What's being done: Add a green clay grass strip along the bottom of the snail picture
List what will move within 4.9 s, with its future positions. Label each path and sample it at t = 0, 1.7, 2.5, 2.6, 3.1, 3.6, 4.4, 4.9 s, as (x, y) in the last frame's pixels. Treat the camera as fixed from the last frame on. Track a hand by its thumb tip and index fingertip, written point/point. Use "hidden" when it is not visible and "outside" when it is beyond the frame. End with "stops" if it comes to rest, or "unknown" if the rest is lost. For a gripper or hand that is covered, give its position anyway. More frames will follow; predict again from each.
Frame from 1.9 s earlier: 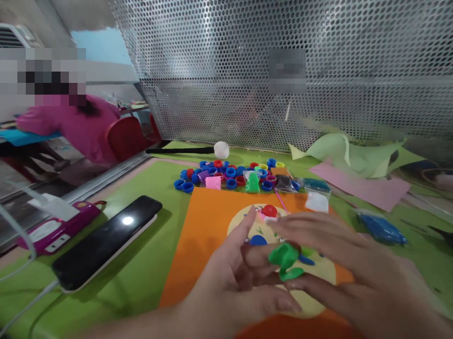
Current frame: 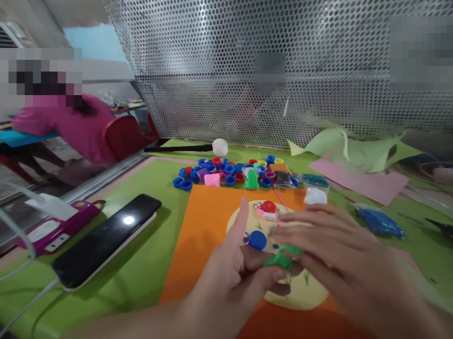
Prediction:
green clay piece: (282, 257) (285, 253) hidden hidden hidden hidden (288, 272) (285, 289)
left hand: (290, 264)/(247, 199) (262, 249)/(260, 207) (252, 264)/(294, 255) (254, 262)/(295, 252) (294, 303)/(316, 258) outside/(308, 256) (276, 277)/(299, 235) (286, 296)/(275, 222)
right hand: (297, 240)/(277, 238) (290, 257)/(262, 232) (285, 211)/(255, 245) (288, 208)/(259, 239) (315, 207)/(263, 222) (324, 201)/(253, 213) (287, 279)/(265, 232) (319, 302)/(287, 283)

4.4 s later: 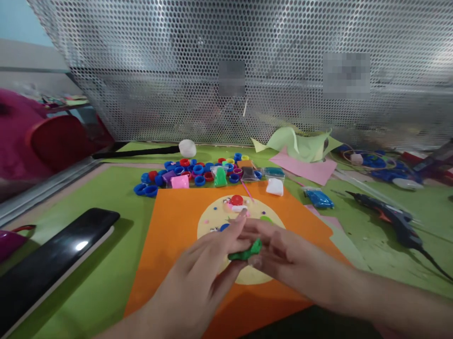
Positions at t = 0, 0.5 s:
green clay piece: (246, 252) (246, 269)
left hand: (237, 260)/(248, 218) (248, 275)/(237, 213)
right hand: (245, 259)/(229, 224) (271, 271)/(248, 263)

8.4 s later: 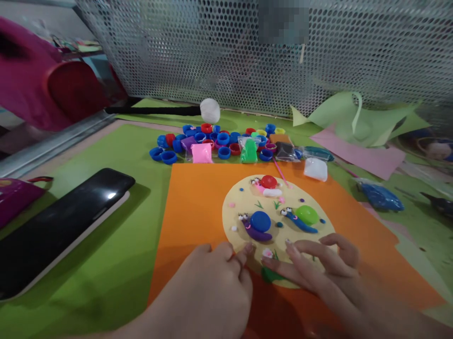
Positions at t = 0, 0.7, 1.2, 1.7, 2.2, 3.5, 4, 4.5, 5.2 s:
green clay piece: (292, 273) (291, 275) (286, 276) (285, 276) (286, 274) (301, 280) (303, 276) (302, 277) (298, 268)
left hand: (241, 302)/(237, 286) (249, 336)/(235, 293) (250, 322)/(240, 290) (247, 338)/(237, 294) unknown

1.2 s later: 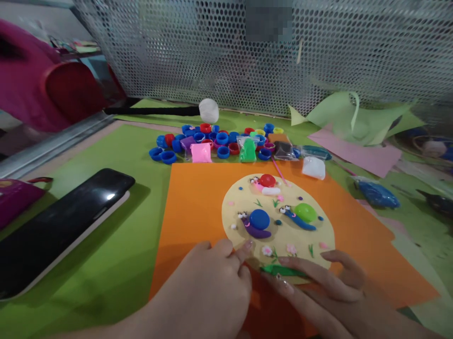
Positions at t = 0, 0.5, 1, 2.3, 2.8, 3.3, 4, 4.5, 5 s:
green clay piece: (285, 271) (284, 271) (284, 270) (299, 275) (301, 272) (300, 272) (296, 263) (285, 269) (291, 270)
left hand: (250, 318)/(239, 286) (247, 333)/(236, 291) unknown
right hand: (307, 312)/(278, 283) (313, 312)/(273, 291) (301, 335)/(272, 283) outside/(288, 264) outside/(267, 264) outside/(281, 266) outside/(260, 245) outside/(259, 268) outside/(282, 260)

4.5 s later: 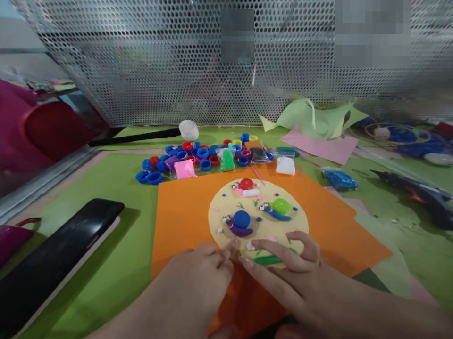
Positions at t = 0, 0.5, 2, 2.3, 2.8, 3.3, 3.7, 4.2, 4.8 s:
green clay piece: (268, 260) (272, 259) (271, 255) (271, 255) (278, 258) stops
left hand: (230, 320)/(233, 280) (233, 325)/(230, 276) (237, 265)/(237, 260) (240, 261)/(257, 247) (215, 278)/(250, 218) (222, 282)/(246, 213) (222, 281)/(242, 208) (228, 291)/(235, 207) (239, 300)/(232, 209)
right hand: (272, 338)/(243, 263) (289, 326)/(260, 251) (316, 226)/(319, 224) (332, 223)/(334, 223) (311, 250)/(304, 218) (311, 251)/(300, 220) (309, 249)/(296, 216) stops

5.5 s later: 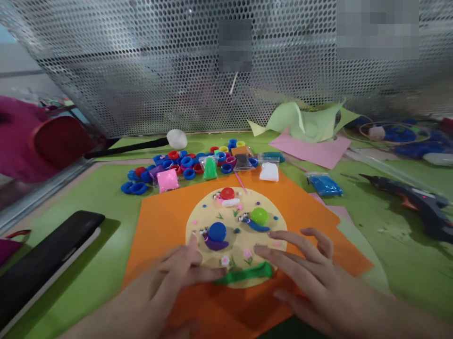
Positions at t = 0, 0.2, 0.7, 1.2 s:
left hand: (192, 311)/(198, 246) (219, 308)/(221, 258) (216, 305)/(221, 256) unknown
right hand: (285, 272)/(261, 252) (284, 285)/(252, 266) (291, 279)/(267, 259) (280, 271)/(261, 251)

